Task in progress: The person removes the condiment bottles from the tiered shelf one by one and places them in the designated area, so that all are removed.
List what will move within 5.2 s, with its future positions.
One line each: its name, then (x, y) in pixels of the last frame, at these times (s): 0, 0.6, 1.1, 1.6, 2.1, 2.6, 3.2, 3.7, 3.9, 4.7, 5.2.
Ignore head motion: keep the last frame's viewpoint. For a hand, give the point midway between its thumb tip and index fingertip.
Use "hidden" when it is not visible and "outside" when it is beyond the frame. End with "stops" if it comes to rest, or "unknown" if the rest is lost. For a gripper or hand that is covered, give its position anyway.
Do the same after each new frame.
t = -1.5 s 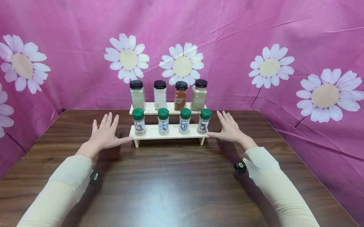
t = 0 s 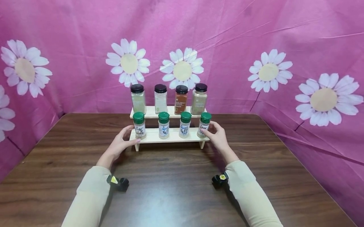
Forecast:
green-capped spice bottle with black lettering: (204, 125) (204, 125) (208, 125) (217, 125) (218, 119) (221, 111) (231, 111) (233, 113) (233, 115) stops
right hand: (208, 126) (206, 127) (211, 127) (221, 126) (221, 120) (225, 112) (235, 111) (237, 114) (237, 116) stops

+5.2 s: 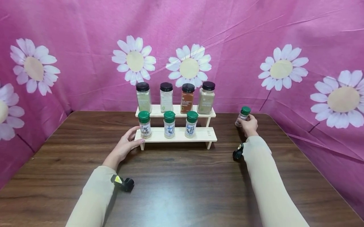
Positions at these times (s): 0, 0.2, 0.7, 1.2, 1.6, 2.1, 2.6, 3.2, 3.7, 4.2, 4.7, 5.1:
green-capped spice bottle with dark blue lettering: (191, 124) (191, 124) (191, 124) (191, 124) (191, 124) (191, 124) (191, 124) (191, 124) (198, 127) (221, 127) (232, 127) (229, 125)
right hand: (248, 116) (249, 116) (255, 118) (250, 121) (232, 122) (208, 125) (197, 125) (193, 125) (200, 127) (225, 128) (237, 128) (234, 125)

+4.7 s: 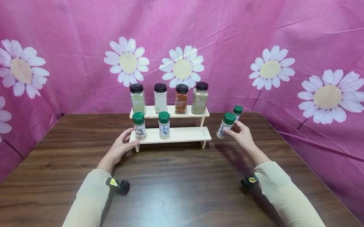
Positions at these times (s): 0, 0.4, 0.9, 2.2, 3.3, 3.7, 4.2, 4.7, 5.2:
green-capped spice bottle with dark blue lettering: (226, 126) (223, 124) (216, 119) (213, 115) stops
right hand: (230, 126) (227, 123) (220, 118) (218, 115) (222, 117) (227, 119) (222, 123) (201, 125) (180, 127)

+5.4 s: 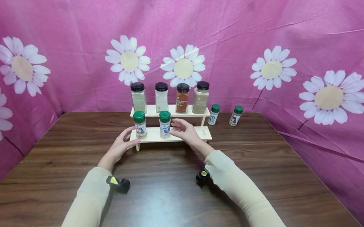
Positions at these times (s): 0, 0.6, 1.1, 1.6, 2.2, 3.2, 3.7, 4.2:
green-capped spice bottle with light blue lettering: (165, 124) (165, 124) (165, 124) (181, 128) (208, 124) (241, 122) (243, 124) (244, 124)
right hand: (174, 126) (167, 126) (166, 126) (183, 129) (211, 125) (243, 122) (247, 124) (248, 125)

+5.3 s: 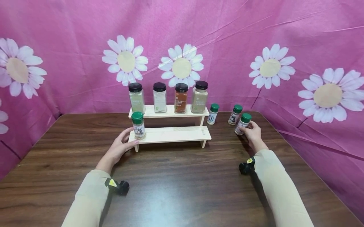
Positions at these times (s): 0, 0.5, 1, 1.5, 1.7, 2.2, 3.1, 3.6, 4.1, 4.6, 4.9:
green-capped spice bottle with pinkish label: (139, 125) (139, 125) (139, 125) (139, 125) (139, 125) (139, 125) (139, 125) (139, 126) (139, 126) (145, 128) (153, 129)
right hand: (247, 124) (255, 124) (254, 119) (223, 119) (212, 120) (184, 125) (148, 129) (140, 127) (139, 127) (145, 129) (154, 130)

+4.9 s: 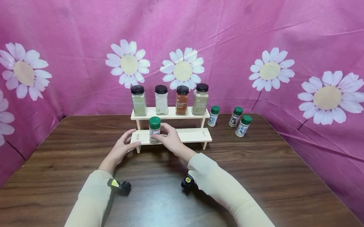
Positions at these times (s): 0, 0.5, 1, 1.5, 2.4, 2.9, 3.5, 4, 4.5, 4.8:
green-capped spice bottle with pinkish label: (155, 130) (172, 129) (193, 128) (212, 126) (224, 125) (221, 123) (220, 124) (219, 125) stops
right hand: (155, 131) (173, 131) (195, 130) (215, 128) (227, 127) (225, 124) (225, 124) (223, 126) stops

